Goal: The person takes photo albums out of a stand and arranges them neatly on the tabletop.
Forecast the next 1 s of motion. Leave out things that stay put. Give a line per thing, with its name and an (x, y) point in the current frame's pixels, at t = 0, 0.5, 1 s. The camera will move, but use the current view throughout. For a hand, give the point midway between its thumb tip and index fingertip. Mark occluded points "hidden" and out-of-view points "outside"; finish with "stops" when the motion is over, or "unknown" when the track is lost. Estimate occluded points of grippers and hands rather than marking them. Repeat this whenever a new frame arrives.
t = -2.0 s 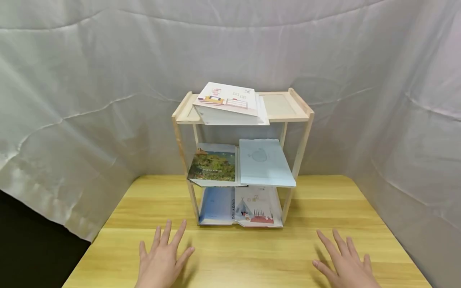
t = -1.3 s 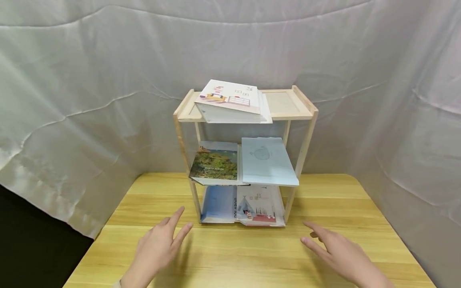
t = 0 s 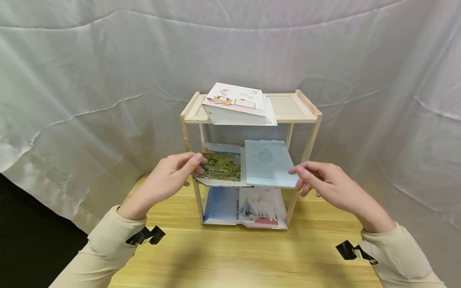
left hand: (206, 160) (207, 137) (205, 117)
right hand: (295, 175) (285, 153) (277, 140)

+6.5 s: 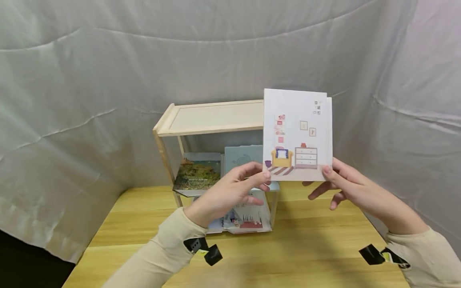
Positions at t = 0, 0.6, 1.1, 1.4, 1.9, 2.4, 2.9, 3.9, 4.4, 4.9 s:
white photo album with room illustration: (297, 135) (323, 145) (328, 156) (325, 166) (320, 181) (313, 189) (306, 197) (302, 201) stops
left hand: (272, 174) (298, 180) (309, 186) (311, 193) (308, 201) (303, 205) (297, 210) (296, 215) (293, 222) (295, 224)
right hand: (316, 163) (342, 172) (351, 181) (350, 189) (343, 197) (333, 200) (326, 203) (324, 214) (323, 223) (323, 225)

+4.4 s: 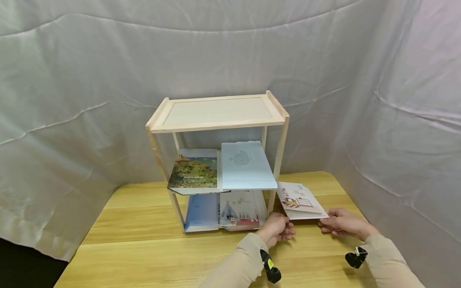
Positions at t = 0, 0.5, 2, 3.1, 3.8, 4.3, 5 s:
white photo album with room illustration: (300, 200) (299, 198) (300, 199) (285, 208) stops
left hand: (291, 219) (293, 221) (295, 223) (286, 219) (282, 215) (273, 213) (255, 210)
right hand: (321, 220) (321, 222) (323, 225) (323, 226) (319, 219) (313, 216) (302, 213)

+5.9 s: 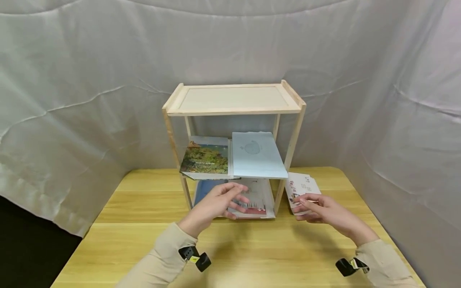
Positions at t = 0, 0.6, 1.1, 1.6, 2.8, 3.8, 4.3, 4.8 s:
left hand: (247, 189) (240, 185) (239, 180) (240, 178) stops
right hand: (298, 202) (293, 195) (289, 186) (284, 183) (282, 180) stops

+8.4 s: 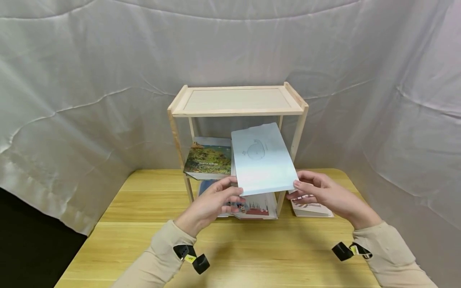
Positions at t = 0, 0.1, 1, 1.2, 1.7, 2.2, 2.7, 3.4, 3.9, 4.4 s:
light blue photo album with whale drawing: (262, 158) (263, 161) (266, 172) (267, 174) (271, 179) (277, 181) (286, 186) (305, 190) (326, 197) (335, 206)
left hand: (243, 186) (244, 188) (254, 209) (257, 212) (262, 221) (266, 228) (274, 236) (287, 240) (302, 243) (310, 248)
right hand: (293, 184) (294, 185) (301, 193) (304, 196) (311, 203) (322, 213) (333, 225) (350, 234) (367, 244) (374, 253)

